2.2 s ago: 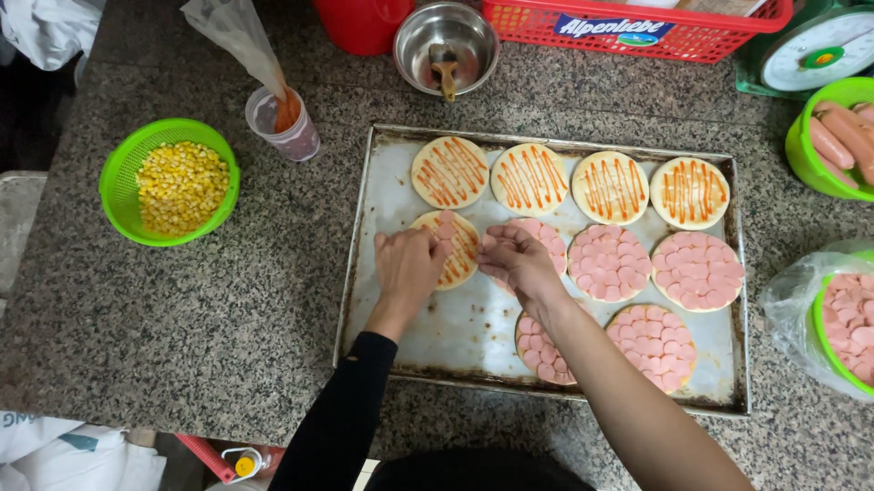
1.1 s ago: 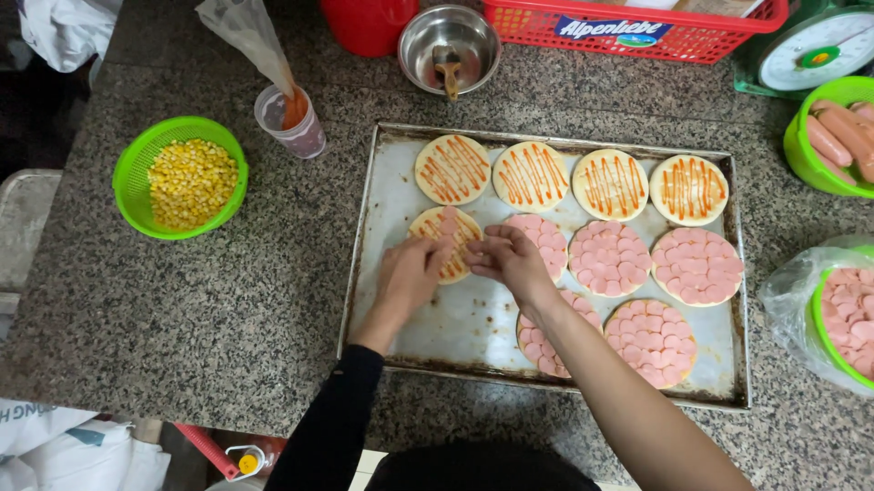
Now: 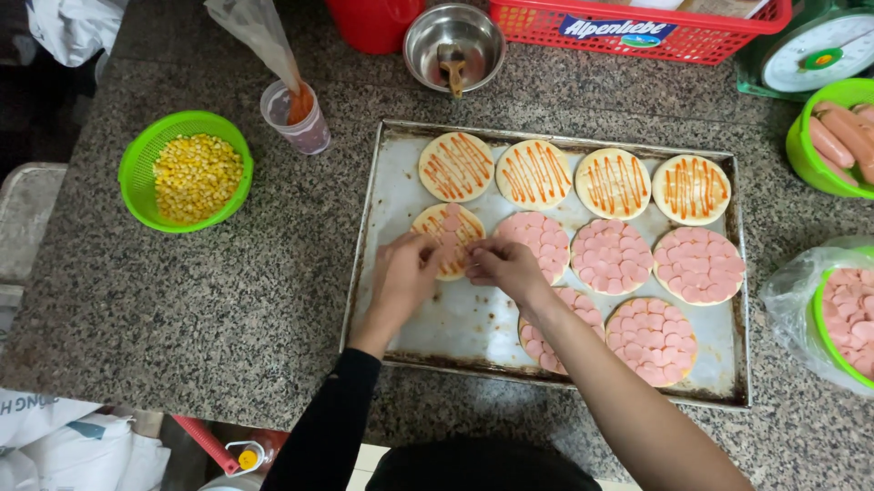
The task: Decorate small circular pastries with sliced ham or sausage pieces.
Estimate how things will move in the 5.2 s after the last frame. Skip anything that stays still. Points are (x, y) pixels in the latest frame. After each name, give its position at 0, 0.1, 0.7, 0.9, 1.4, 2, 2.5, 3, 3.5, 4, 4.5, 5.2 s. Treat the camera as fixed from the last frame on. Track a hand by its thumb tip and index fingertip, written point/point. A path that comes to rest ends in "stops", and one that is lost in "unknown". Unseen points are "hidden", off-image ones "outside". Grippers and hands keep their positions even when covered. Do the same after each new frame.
handful of sausage slices: hidden hidden hidden hidden hidden hidden hidden hidden outside outside (762, 317) (527, 288)
left hand: (442, 250)/(436, 247) (441, 255)/(430, 256) (443, 268)/(431, 273) (451, 267)/(448, 270) (558, 290)/(566, 284) (818, 329)/(838, 298) outside outside outside outside (800, 329)/(785, 320) (508, 288)/(511, 263)
right hand: (478, 251)/(470, 250) (482, 247)/(473, 250) (486, 246)/(477, 250) (496, 232)/(480, 241) (597, 221)/(545, 211) outside outside outside outside outside (777, 309)/(747, 297) (523, 269)/(524, 278)

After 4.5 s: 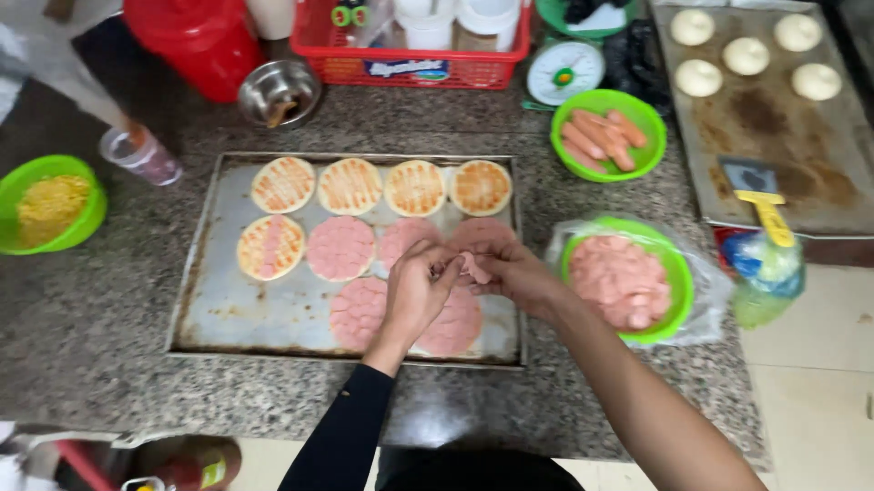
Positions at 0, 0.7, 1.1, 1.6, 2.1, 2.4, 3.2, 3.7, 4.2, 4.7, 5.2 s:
handful of sausage slices: (474, 266) (298, 265) (260, 258) (259, 243) (272, 239) (287, 232) (275, 227) (266, 225) (268, 236) (273, 235) (262, 230)
round pink sausage slice: hidden hidden hidden (251, 236) (214, 216) (229, 211) (233, 213) (225, 210) stops
left hand: (461, 262)/(455, 257) (246, 256)/(248, 235) (244, 246)/(248, 238) (241, 235)/(250, 238) (209, 214)/(207, 220) (226, 212)/(227, 213) (227, 211)/(222, 216) (217, 204)/(212, 214) (208, 219)/(208, 223) (215, 220)/(212, 229) (218, 223)/(212, 230)
right hand: (479, 257)/(464, 251) (293, 249)/(296, 257) (252, 245)/(258, 255) (251, 239)/(254, 244) (271, 229)/(268, 228) (287, 212)/(278, 218) (274, 211)/(273, 212) (263, 211)/(263, 215) (265, 221)/(258, 226) (265, 220)/(257, 219) (258, 222)/(259, 218)

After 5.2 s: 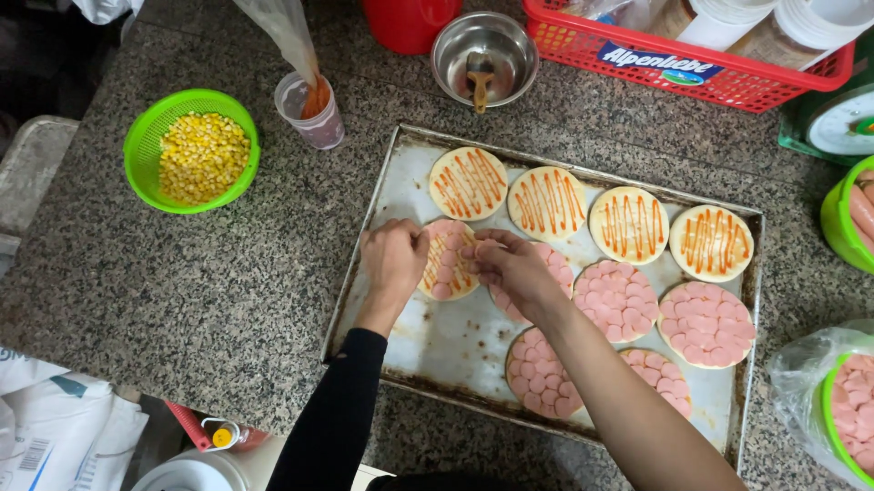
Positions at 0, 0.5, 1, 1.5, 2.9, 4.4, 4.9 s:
left hand: (427, 232)/(417, 239) (435, 227)/(422, 237) (461, 253)/(470, 235) (463, 251)/(466, 245) (418, 249)/(416, 245) (414, 241)/(407, 236) (410, 264)/(420, 246)
right hand: (481, 247)/(475, 237) (488, 239)/(469, 239) (483, 241)/(467, 238) (474, 247)/(464, 239) (491, 235)/(472, 243) (486, 240)/(468, 249) (481, 245)/(459, 255)

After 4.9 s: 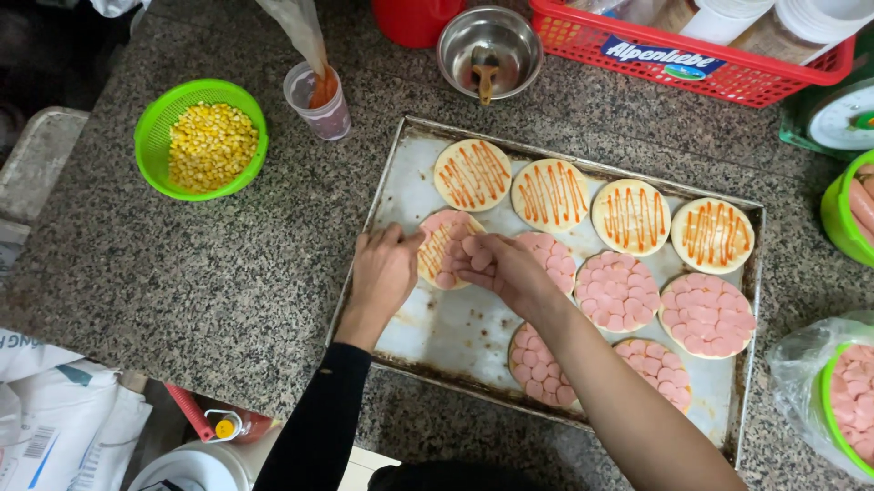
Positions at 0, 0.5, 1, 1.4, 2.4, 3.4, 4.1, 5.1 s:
handful of sausage slices: (475, 252) (470, 255) (461, 266) (464, 265) (464, 262) (458, 265) (450, 265) hidden
left hand: (413, 253)/(422, 236) (429, 243)/(433, 226) (411, 244)/(404, 244) (416, 248)/(409, 250) (415, 249)/(402, 257) (421, 264)/(417, 260) (436, 260)/(430, 256) (428, 270)/(417, 278)
right hand: (483, 235)/(461, 244) (479, 235)/(456, 244) (461, 267)/(448, 253) (463, 259)/(449, 250) (463, 259)/(457, 253) (458, 264)/(454, 253) (464, 258)/(449, 260) (455, 288)/(443, 283)

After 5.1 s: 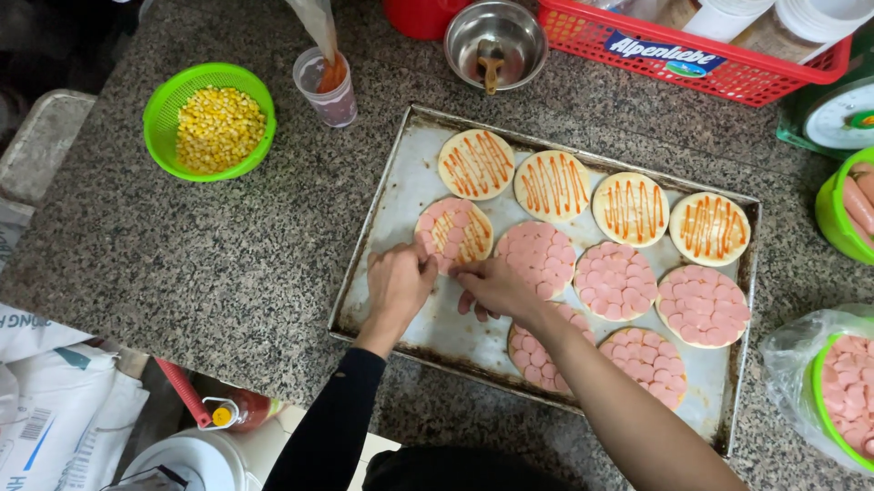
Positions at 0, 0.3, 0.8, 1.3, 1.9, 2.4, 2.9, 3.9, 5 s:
handful of sausage slices: hidden hidden hidden hidden hidden hidden hidden outside (754, 393)
left hand: (436, 257)/(424, 265) (432, 244)/(420, 265) (465, 249)/(463, 230) (755, 340)/(744, 323) outside outside outside outside (804, 439)/(821, 426)
right hand: (461, 276)/(449, 272) (462, 273)/(452, 274) (537, 234)/(526, 240) (819, 336)/(796, 326) outside outside outside outside (770, 381)/(742, 380)

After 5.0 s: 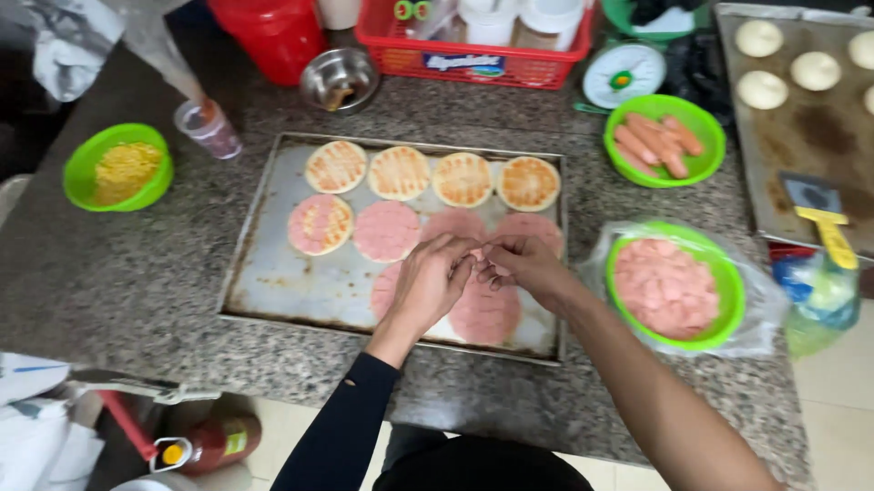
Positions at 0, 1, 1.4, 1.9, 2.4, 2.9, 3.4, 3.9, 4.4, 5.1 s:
handful of sausage slices: (485, 261) (356, 238) (377, 237) (397, 230) (421, 215) (429, 212) (428, 216) (467, 216) (496, 215) (531, 253)
left hand: (469, 260)/(476, 247) (322, 219)/(322, 215) (345, 220)/(342, 218) (326, 216)/(323, 218) (356, 197)/(357, 199) (369, 195)/(362, 199) (407, 191)/(411, 187) (450, 197)/(451, 195) (447, 211)/(444, 208) (475, 276)/(473, 279)
right hand: (488, 247)/(479, 255) (352, 222)/(350, 234) (376, 218)/(373, 228) (398, 212)/(395, 220) (424, 196)/(417, 203) (432, 194)/(425, 201) (432, 195)/(423, 205) (471, 193)/(463, 206) (503, 192)/(495, 201) (529, 235)/(526, 235)

